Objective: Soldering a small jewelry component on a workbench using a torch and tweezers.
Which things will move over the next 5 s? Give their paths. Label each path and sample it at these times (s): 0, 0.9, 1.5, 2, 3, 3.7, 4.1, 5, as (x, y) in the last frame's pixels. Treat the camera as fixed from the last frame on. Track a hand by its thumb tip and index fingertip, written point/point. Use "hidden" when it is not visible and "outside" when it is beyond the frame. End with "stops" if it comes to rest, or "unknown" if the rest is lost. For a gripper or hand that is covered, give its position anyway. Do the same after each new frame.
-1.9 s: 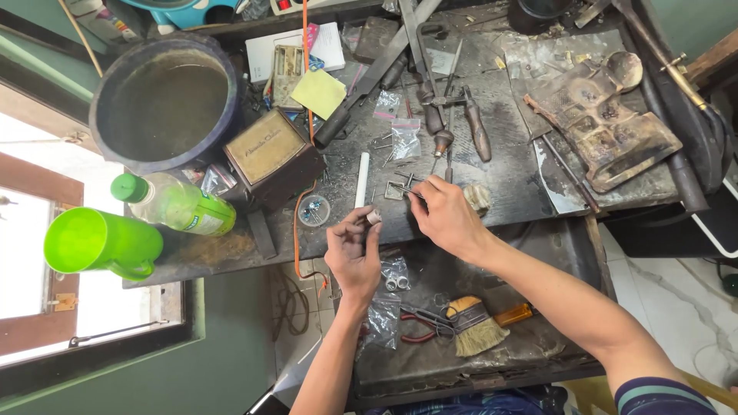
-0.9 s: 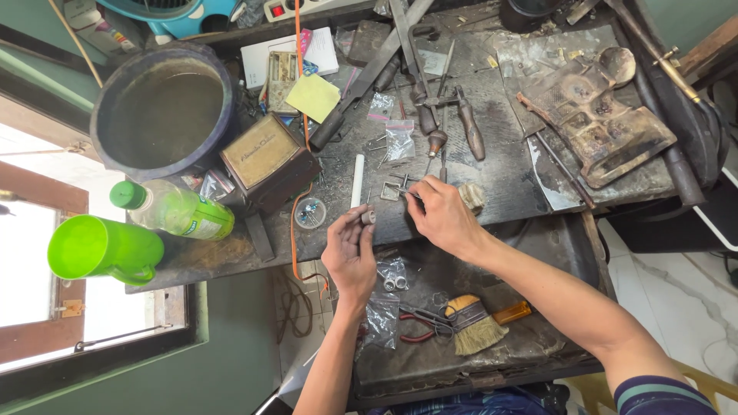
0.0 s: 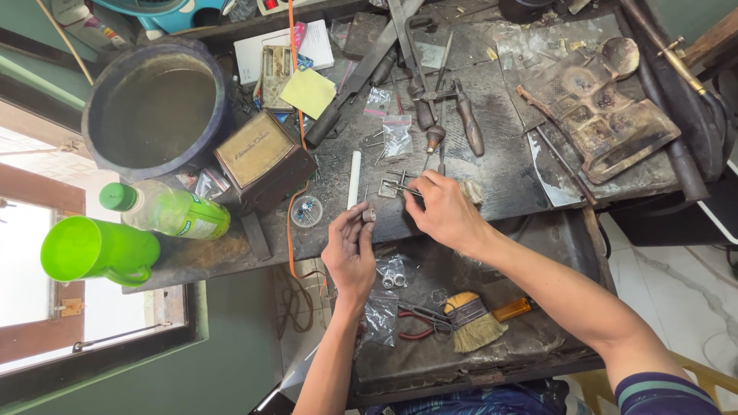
small silver ring: (369, 216) (369, 216) (368, 215) (370, 216) (371, 215) (376, 214) (392, 216) (489, 202)
slim steel tweezers: (405, 189) (402, 188) (413, 198) (403, 221) (398, 220) (368, 151) stops
left hand: (367, 224)/(357, 210) (368, 224)/(359, 210) (368, 223)/(360, 211) (367, 223)/(365, 212) (367, 222)/(366, 210) (373, 223)/(369, 209) (391, 224)/(373, 210) (488, 216)/(482, 199)
right hand: (407, 193)/(410, 191) (405, 193)/(408, 191) (411, 201)/(413, 200) (402, 224)/(402, 222) (399, 225)/(399, 220) (379, 154)/(375, 155) (406, 210)/(404, 209) (499, 206)/(494, 207)

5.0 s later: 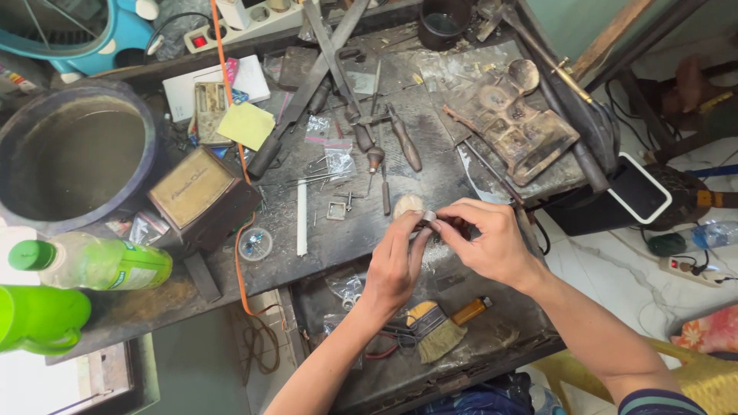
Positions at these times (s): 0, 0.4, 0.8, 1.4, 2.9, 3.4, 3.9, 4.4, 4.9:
small silver ring: (428, 216) (482, 189) (536, 159) (532, 165) (529, 167) (531, 166) (530, 166) (522, 138) (522, 137)
left hand: (429, 228)/(421, 213) (415, 255)/(413, 237) (418, 273)/(418, 252) (419, 276)/(420, 256) (417, 277)/(416, 258) (416, 278)/(414, 258) stops
right hand: (438, 218)/(433, 219) (486, 192)/(486, 187) (538, 162)/(541, 158) (534, 168)/(536, 163) (522, 180)/(528, 193) (532, 176)/(540, 164) (532, 171)/(537, 167) (525, 141)/(529, 139) (521, 140)/(528, 140)

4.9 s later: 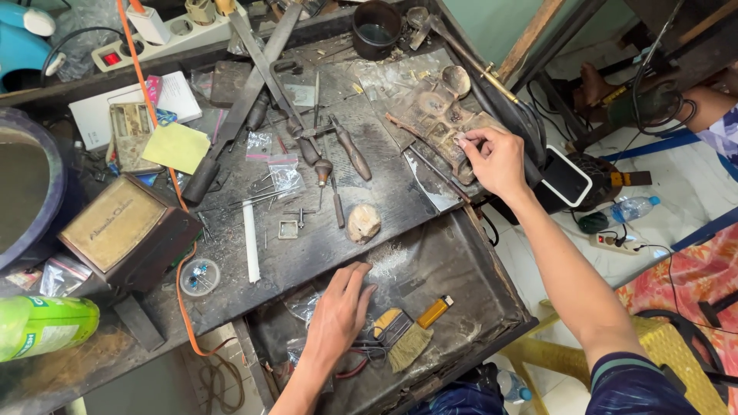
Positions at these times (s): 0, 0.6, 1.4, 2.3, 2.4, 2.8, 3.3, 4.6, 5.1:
small silver ring: (460, 138) (460, 138) (460, 137) (457, 139) (457, 139) (458, 136) (439, 127) stops
right hand: (459, 142)/(465, 141) (474, 145)/(466, 130) (461, 141)/(459, 130) (474, 141)/(471, 128) (472, 141)/(471, 137) (459, 140)/(460, 127) (441, 129)/(442, 119) stops

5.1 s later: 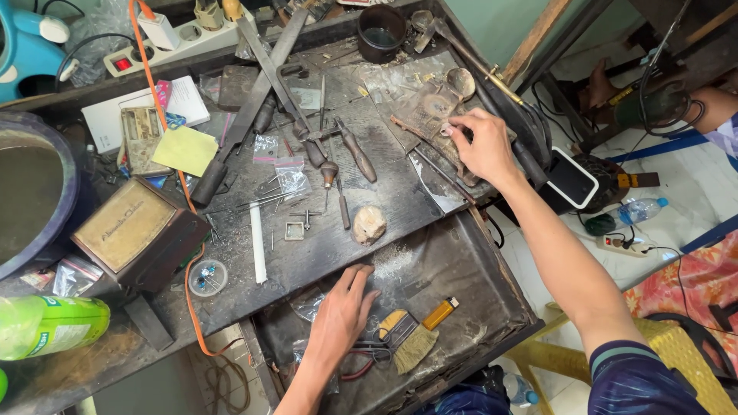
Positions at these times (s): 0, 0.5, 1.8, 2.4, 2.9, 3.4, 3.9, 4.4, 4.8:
right hand: (447, 129)/(449, 118) (447, 132)/(449, 122) (450, 135)/(452, 120) (448, 135)/(450, 123) (449, 135)/(450, 122) (451, 135)/(454, 120) (450, 133)/(451, 121) (451, 131)/(453, 120) (463, 130)/(462, 132)

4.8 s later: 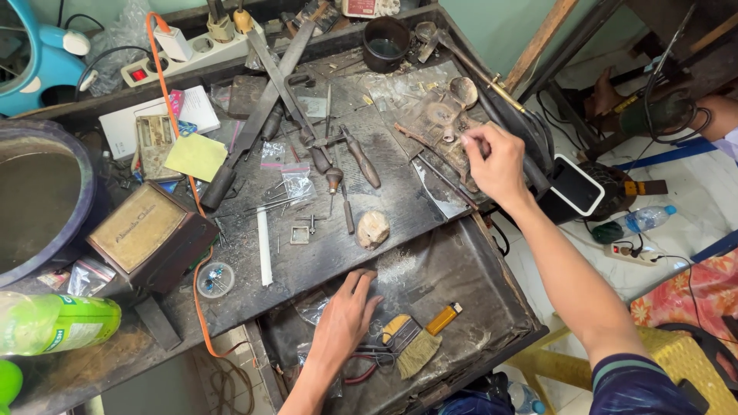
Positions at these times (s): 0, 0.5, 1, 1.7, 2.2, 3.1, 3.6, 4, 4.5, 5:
long thin dark file with handle: (447, 182) (447, 182) (441, 177) (286, 213) (260, 213) stops
left hand: (382, 295)/(373, 277) (405, 329)/(425, 313) (375, 343)/(409, 306) (394, 357)/(403, 324) (392, 357)/(399, 322) outside/(373, 384) unknown
right hand: (464, 138)/(463, 139) (404, 349)/(368, 318) (437, 184)/(454, 189) (285, 212)/(302, 234) (274, 215)/(268, 198) (483, 351)/(479, 332) (478, 374)/(488, 357) (476, 379)/(489, 361) (539, 176)/(536, 167) (508, 100)/(515, 101)

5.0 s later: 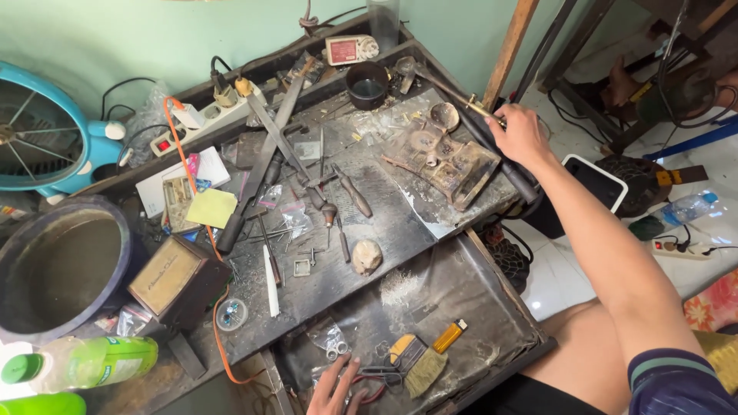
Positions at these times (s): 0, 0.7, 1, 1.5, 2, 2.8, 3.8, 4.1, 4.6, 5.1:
brass gas soldering torch: (451, 92) (554, 141) (600, 235) (509, 273) (491, 273) (479, 207) (497, 211) (499, 214) (491, 214) (489, 213)
orange lighter: (449, 335) (449, 335) (449, 335) (449, 335) (447, 323) (505, 227) (472, 172) (471, 172) (490, 239) (444, 272)
left hand: (358, 391)/(358, 360) (485, 396)/(477, 363) (597, 323)/(566, 275) (540, 304)/(549, 314) (527, 302)/(541, 304) (507, 263)/(484, 238) (521, 270)/(510, 253) (523, 273)/(512, 258) (523, 269)/(512, 256) (523, 265)/(505, 244)
right hand: (487, 117)/(496, 116) (577, 199)/(582, 201) (578, 301)/(587, 293) (477, 313)/(462, 302) (465, 314)/(453, 308) (504, 208)/(497, 201) (457, 175)/(464, 162) (453, 173)/(459, 165) (479, 254)/(471, 238) (514, 253)/(506, 235)

